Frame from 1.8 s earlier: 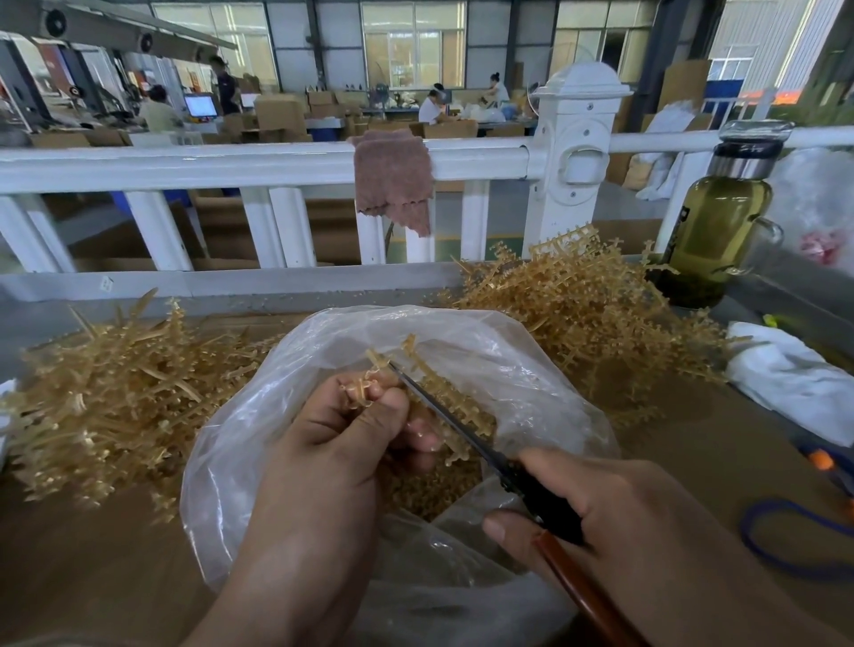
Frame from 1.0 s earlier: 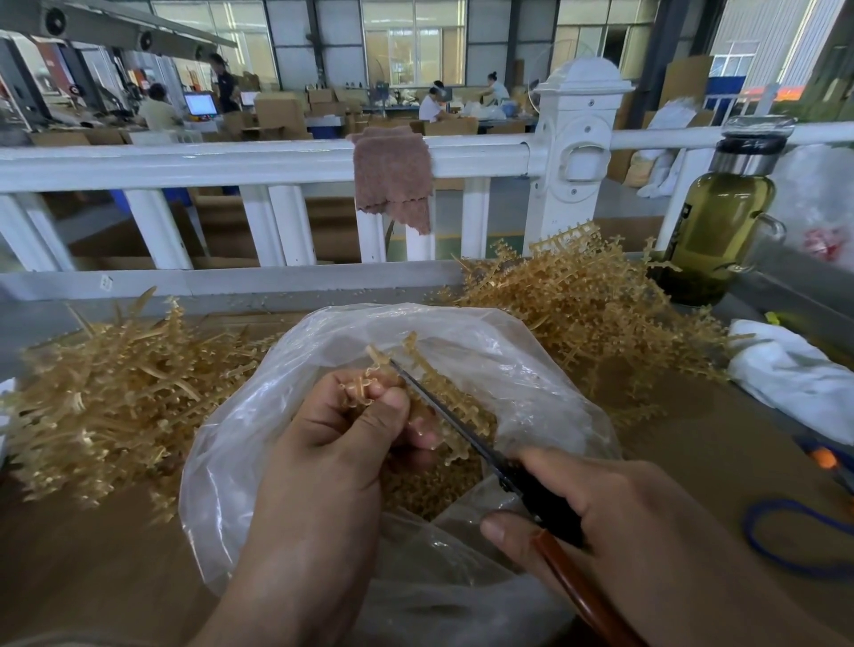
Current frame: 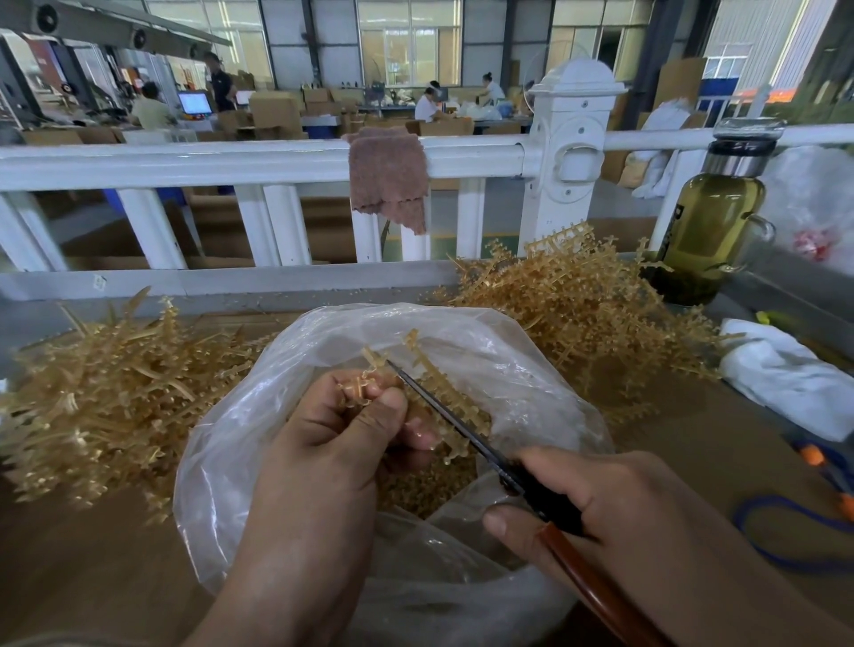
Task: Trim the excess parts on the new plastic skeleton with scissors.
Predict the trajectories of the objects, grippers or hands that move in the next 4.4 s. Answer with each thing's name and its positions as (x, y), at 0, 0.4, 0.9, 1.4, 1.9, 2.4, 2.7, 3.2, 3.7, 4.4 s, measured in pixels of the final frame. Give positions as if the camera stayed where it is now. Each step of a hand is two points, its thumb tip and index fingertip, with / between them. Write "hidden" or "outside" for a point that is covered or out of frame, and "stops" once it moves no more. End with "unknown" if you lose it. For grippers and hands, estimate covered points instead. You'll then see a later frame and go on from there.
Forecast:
scissors with red-brown handles: (527, 486) (529, 489) (530, 484) (531, 480) (535, 477) (539, 478) (535, 479) (619, 426) (685, 375) (628, 406)
amber branched plastic skeleton: (416, 383) (413, 397) (422, 399) (427, 392) (433, 396) (432, 396) (429, 398) (479, 428) (562, 419) (411, 378)
left hand: (397, 398)/(406, 404) (392, 384)/(403, 393) (389, 382)/(384, 391) (388, 384)/(390, 384) (393, 384)/(400, 383) (389, 382)/(394, 372) (389, 380)/(393, 389) (453, 394)/(456, 414) (555, 590)/(545, 497) (429, 418)/(420, 413)
right hand: (486, 518)/(508, 493) (486, 522)/(502, 493) (498, 535)/(506, 484) (497, 527)/(501, 468) (499, 519)/(505, 469) (513, 515)/(522, 492) (497, 522)/(532, 500) (560, 432)/(555, 371) (598, 388)/(616, 337) (588, 410)/(573, 365)

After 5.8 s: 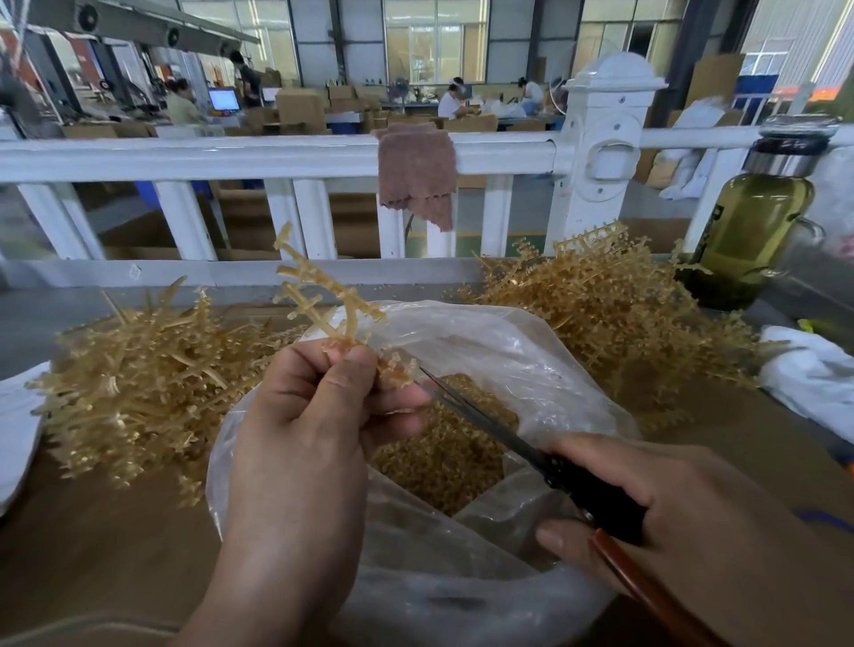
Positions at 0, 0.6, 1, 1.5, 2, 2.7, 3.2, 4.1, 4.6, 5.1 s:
scissors with red-brown handles: (574, 480) (580, 482) (582, 482) (586, 482) (583, 486) (582, 478) (586, 464) (590, 463) (634, 427) (632, 410)
amber branched plastic skeleton: (350, 327) (365, 330) (365, 328) (367, 328) (365, 331) (373, 328) (368, 322) (360, 299) (483, 410) (501, 416)
left hand: (354, 347)/(354, 373) (373, 352)/(387, 386) (371, 348)/(385, 380) (376, 350)/(389, 382) (373, 352)/(386, 382) (392, 350)/(392, 379) (421, 368)/(380, 372) (419, 369)/(403, 353) (401, 361)/(421, 325) (469, 409)/(448, 348)
right hand: (547, 556)/(511, 434) (545, 545)/(540, 473) (550, 534)/(541, 473) (552, 537)/(543, 480) (551, 537)/(557, 501) (549, 545)/(541, 477) (560, 537)/(525, 457) (547, 514)/(531, 452) (634, 447)/(555, 383) (550, 487)/(577, 374)

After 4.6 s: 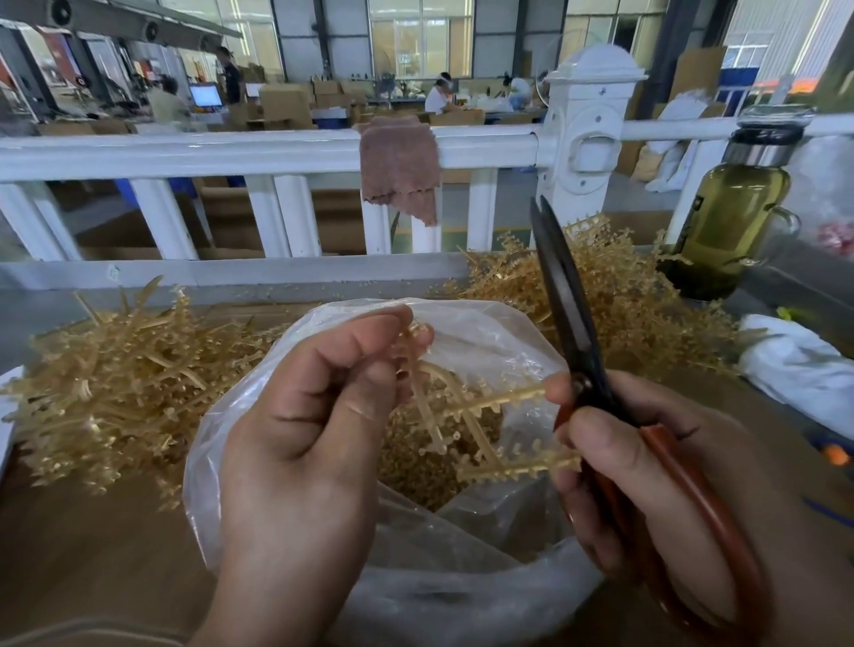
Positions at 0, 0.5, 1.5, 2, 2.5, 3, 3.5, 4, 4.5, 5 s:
scissors with red-brown handles: (607, 420) (607, 403) (631, 356) (647, 330) (634, 357) (560, 460) (567, 469) stops
amber branched plastic skeleton: (460, 407) (480, 412) (517, 402) (521, 398) (465, 377) (372, 340) (387, 340) (391, 345) (397, 346) (397, 348)
left hand: (380, 361)/(399, 323) (449, 407)/(427, 346) (489, 427)/(479, 394) (487, 450)/(487, 462) (445, 391)/(453, 386) (369, 350)/(368, 364) (366, 352)/(371, 360) (372, 353)/(376, 367) (381, 356)/(384, 365) (380, 355)/(390, 372)
right hand: (602, 441)/(533, 379) (528, 482)/(554, 369) (542, 424)/(564, 359) (568, 382)/(580, 317) (590, 370)/(577, 321) (506, 541)/(504, 462) (528, 523)/(531, 438) (525, 525)/(521, 447) (529, 532)/(525, 457) (528, 527)/(548, 487)

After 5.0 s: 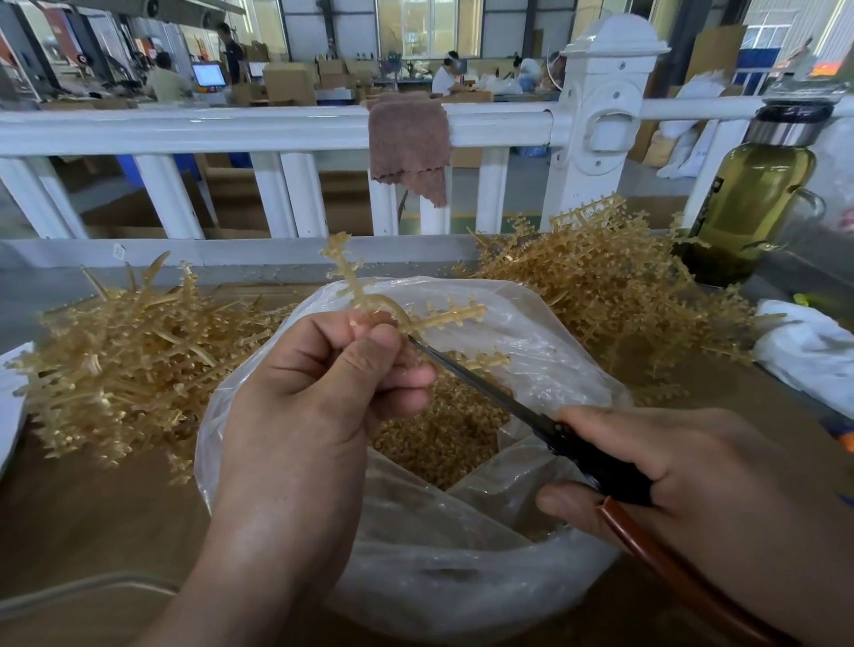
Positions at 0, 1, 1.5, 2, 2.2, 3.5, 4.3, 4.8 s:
scissors with red-brown handles: (579, 451) (577, 448) (575, 450) (567, 450) (568, 448) (556, 442) (552, 449) (551, 448)
amber branched plastic skeleton: (406, 323) (414, 326) (416, 330) (418, 332) (427, 332) (427, 330) (423, 338) (432, 336)
left hand: (388, 331)/(398, 347) (392, 337)/(402, 342) (394, 341)/(406, 348) (399, 342)/(409, 348) (408, 350)/(415, 356) (398, 343)/(413, 338) (398, 350)/(407, 347) (407, 358)/(415, 354)
right hand: (538, 505)/(557, 467) (536, 498)/(541, 449) (540, 494)/(566, 477) (534, 497)/(552, 465) (529, 491)/(555, 466) (527, 502)/(508, 414) stops

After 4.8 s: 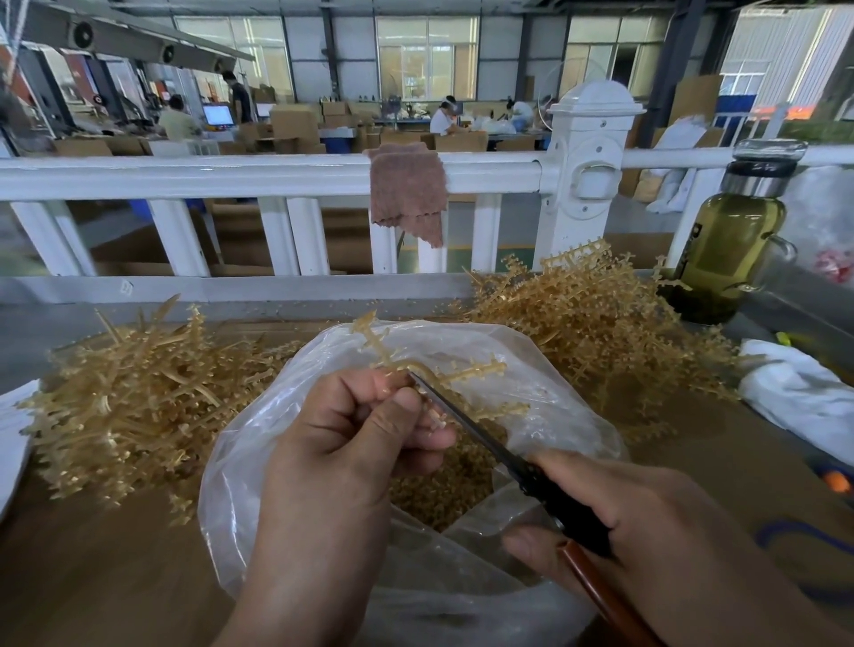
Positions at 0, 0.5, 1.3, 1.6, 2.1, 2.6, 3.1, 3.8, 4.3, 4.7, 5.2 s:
scissors with red-brown handles: (547, 490) (548, 490) (550, 499) (552, 494) (542, 491) (547, 496) (548, 500) (546, 509) (548, 497) (554, 498) (558, 494)
amber branched plastic skeleton: (432, 380) (432, 377) (409, 395) (417, 387) (418, 390) (423, 391) (425, 397) (419, 402) (426, 404) (438, 411) (428, 406)
left hand: (409, 401)/(416, 397) (408, 397)/(415, 396) (390, 376)/(407, 407) (390, 381)/(406, 398) (384, 380)/(412, 403) (383, 383)/(412, 408) (393, 377)/(417, 405) (377, 381)/(391, 400) (389, 389)/(396, 404) (393, 392)/(410, 396) (390, 380)/(406, 401)
right hand: (525, 556)/(504, 458) (526, 544)/(501, 463) (519, 557)/(523, 499) (518, 543)/(526, 492) (509, 537)/(502, 464) (523, 543)/(515, 483) (524, 546)/(510, 476) (500, 577)/(501, 520) (505, 556)/(504, 466) (528, 553)/(520, 478) (512, 536)/(523, 482)

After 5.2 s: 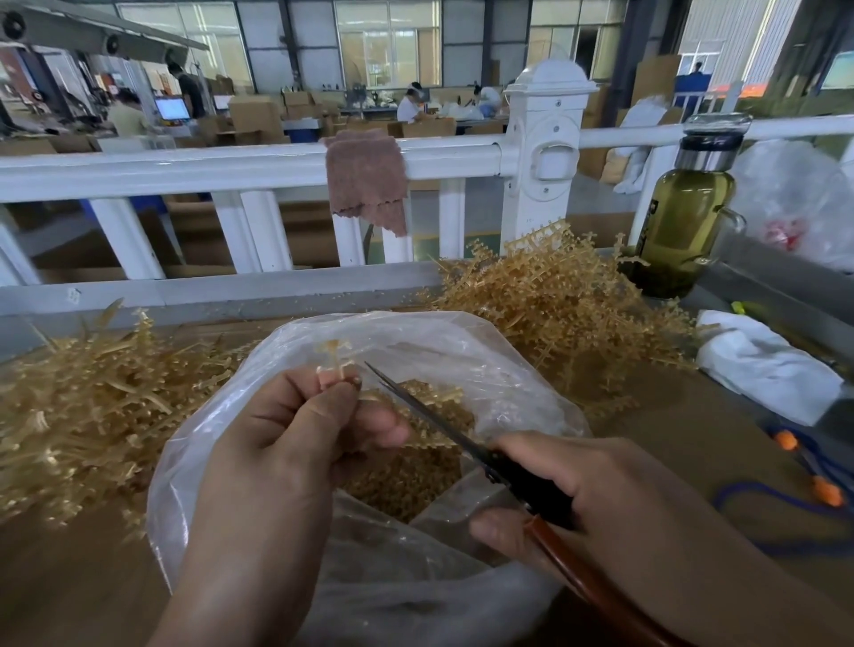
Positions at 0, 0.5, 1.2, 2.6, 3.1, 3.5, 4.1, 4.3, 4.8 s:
scissors with red-brown handles: (518, 479) (515, 474) (496, 477) (532, 472) (532, 471) (529, 475) (517, 472) (512, 475) (508, 478)
amber branched plastic skeleton: (387, 400) (392, 408) (372, 390) (399, 400) (401, 402) (400, 406) (395, 410) stops
left hand: (348, 377)/(362, 397) (368, 398)/(360, 403) (332, 373)/(321, 396) (376, 389)/(363, 394) (378, 399)/(363, 406) (373, 396)/(364, 405) (344, 374)/(355, 395) stops
right hand: (471, 525)/(486, 469) (480, 522)/(486, 466) (460, 543)/(442, 434) (489, 512)/(494, 466) (492, 514)/(507, 476) (492, 515)/(499, 479) (480, 518)/(479, 461) (473, 523)/(483, 469) (463, 537)/(472, 465)

